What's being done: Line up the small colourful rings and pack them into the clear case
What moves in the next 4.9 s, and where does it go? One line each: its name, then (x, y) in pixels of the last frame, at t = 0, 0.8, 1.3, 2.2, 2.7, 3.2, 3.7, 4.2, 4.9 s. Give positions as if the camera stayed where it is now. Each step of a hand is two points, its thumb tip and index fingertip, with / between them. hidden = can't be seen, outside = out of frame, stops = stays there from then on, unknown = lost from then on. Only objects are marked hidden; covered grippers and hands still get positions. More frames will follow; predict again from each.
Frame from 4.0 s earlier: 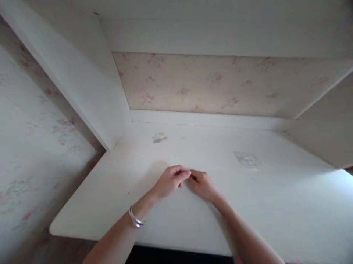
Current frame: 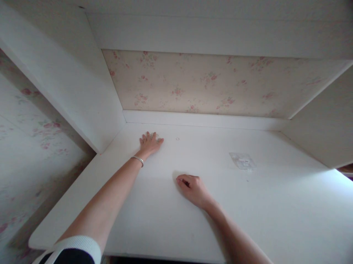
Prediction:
bunch of small colourful rings: (151, 139) (178, 155) (178, 158) (181, 161) (179, 160) (182, 162) stops
left hand: (163, 140)/(155, 134) (189, 159)/(189, 150) (160, 136)/(158, 132) (177, 155)/(180, 153) (176, 168)/(181, 167) (175, 169)/(180, 166) (179, 173)/(185, 169) (179, 172)/(180, 173) (179, 172)/(182, 171)
right hand: (180, 181)/(176, 183) (181, 182)/(177, 186) (180, 183)/(177, 187) (193, 169)/(189, 166) (182, 169)/(177, 163) (195, 168)/(190, 166) (194, 167)/(190, 165) (186, 173)/(180, 168) (188, 170)/(186, 171)

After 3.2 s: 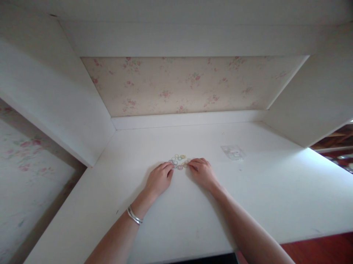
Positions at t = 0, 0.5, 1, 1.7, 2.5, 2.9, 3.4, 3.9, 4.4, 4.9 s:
small pink ring: hidden hidden hidden (178, 170) (172, 174) (174, 186) stops
small pink ring: hidden hidden hidden hidden (187, 165) (182, 172) (174, 184) (173, 185) stops
left hand: (172, 170)/(177, 166) (177, 174)/(181, 169) (177, 172)/(177, 174) (176, 173)/(180, 171) (172, 174)/(173, 176) (174, 185)/(174, 187) (166, 174)/(168, 175) stops
right hand: (191, 166)/(186, 165) (190, 165)/(186, 164) (183, 173)/(177, 168) (185, 169)/(183, 170) (188, 167)/(185, 167) (184, 172)/(182, 173) (178, 186)/(174, 187) (182, 186)/(174, 186) (181, 187)/(175, 186) (175, 189)/(172, 190)

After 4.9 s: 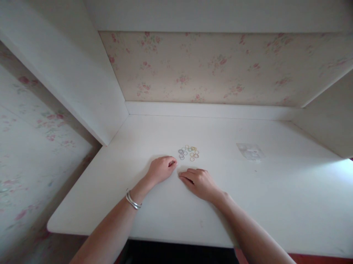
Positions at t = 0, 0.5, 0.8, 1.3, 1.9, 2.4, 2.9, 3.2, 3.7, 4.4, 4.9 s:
small pink ring: (192, 159) (192, 159) (192, 159) (194, 160) (183, 169) (183, 175) (183, 176) hidden hidden hidden hidden
small pink ring: hidden hidden hidden hidden (197, 156) (197, 156) (197, 157) (197, 157) (197, 156) (183, 174) (181, 175)
left hand: (176, 163)/(177, 165) (176, 164)/(177, 165) (178, 165)/(180, 167) (194, 161)/(194, 161) (182, 168)/(183, 169) (182, 174)/(182, 176) (182, 177)/(183, 178) (182, 176)/(183, 178) (183, 176)/(184, 178) (177, 164)/(177, 166) (177, 164)/(177, 166)
right hand: (183, 178)/(180, 178) (184, 177)/(181, 177) (204, 159)/(199, 158) (205, 157)/(200, 157) (202, 158)/(198, 158) (201, 158)/(198, 158) (199, 161)/(196, 161) (199, 159)/(197, 160) (200, 158)/(197, 158) (187, 174)/(182, 175) (187, 175)/(182, 176)

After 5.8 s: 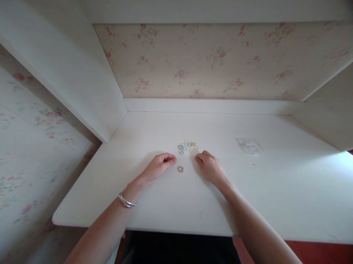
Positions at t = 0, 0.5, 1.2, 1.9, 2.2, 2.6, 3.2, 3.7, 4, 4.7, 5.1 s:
small orange ring: (196, 156) (182, 168) (181, 168) hidden hidden hidden hidden hidden hidden hidden hidden
small orange ring: (196, 147) (196, 147) (196, 147) (198, 149) (184, 159) (182, 169) hidden hidden hidden hidden hidden
small yellow ring: (191, 150) (191, 150) (191, 150) (191, 150) (191, 150) (191, 150) (191, 150) (190, 152) (187, 159) (184, 167) (184, 167)
left hand: (177, 160)/(178, 161) (177, 160)/(177, 161) (187, 157)/(187, 158) (199, 151)/(199, 152) (183, 158)/(184, 160) (179, 167)/(181, 169) (183, 172)/(182, 169) (182, 170)/(182, 171) (178, 167)/(178, 168) (180, 169)/(179, 168) (176, 161)/(176, 163)
right hand: (198, 158)/(196, 161) (185, 167)/(181, 169) (209, 149)/(205, 151) (209, 148)/(205, 151) (203, 151)/(199, 153) (199, 154)/(195, 155) (196, 156)/(192, 149) (194, 158)/(191, 152) (191, 163)/(187, 162) (196, 155)/(194, 148) (197, 150)/(195, 148)

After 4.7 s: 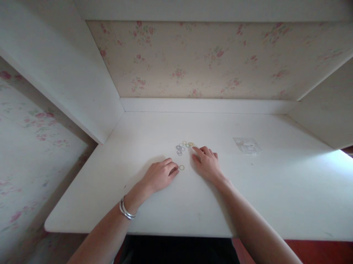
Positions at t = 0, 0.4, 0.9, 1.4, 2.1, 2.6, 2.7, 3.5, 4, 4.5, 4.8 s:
small yellow ring: (192, 145) (195, 146) (196, 153) (189, 161) (181, 168) (183, 169) (183, 169) hidden hidden hidden hidden
small yellow ring: hidden (196, 145) (195, 151) (195, 152) (194, 154) (194, 154) (194, 154) (193, 156) (186, 169) stops
left hand: (178, 170)/(178, 170) (174, 163)/(175, 165) (174, 162)/(174, 164) (173, 162)/(173, 164) (173, 162)/(173, 163) (174, 160)/(174, 162) (179, 161)/(180, 162) (191, 158)/(191, 160) (186, 169)/(185, 172) stops
right hand: (194, 156)/(192, 149) (195, 150)/(193, 149) (198, 155)/(196, 156) (191, 161)/(188, 164) (185, 171)/(182, 171) (195, 158)/(190, 158) (202, 152)/(198, 152) (204, 148)/(200, 149) (202, 150)/(198, 151) (202, 151)/(197, 152) (198, 153)/(195, 148)

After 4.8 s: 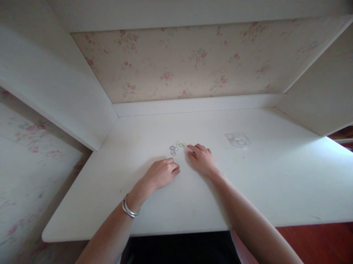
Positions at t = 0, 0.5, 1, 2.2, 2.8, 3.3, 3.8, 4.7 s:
small yellow ring: (184, 144) (189, 151) (175, 166) (176, 167) hidden hidden hidden hidden
small yellow ring: (178, 142) (178, 142) (178, 142) (177, 141) (178, 141) (174, 143) (177, 166) (176, 167)
left hand: (178, 170)/(179, 172) (161, 154)/(163, 155) (163, 156)/(165, 157) (178, 143)/(178, 144) (178, 144)/(177, 146) (173, 144)/(174, 145) (174, 165)/(176, 166) (161, 152)/(162, 153)
right hand: (190, 152)/(187, 147) (190, 151)/(189, 153) (178, 168)/(176, 169) (190, 152)/(188, 152) stops

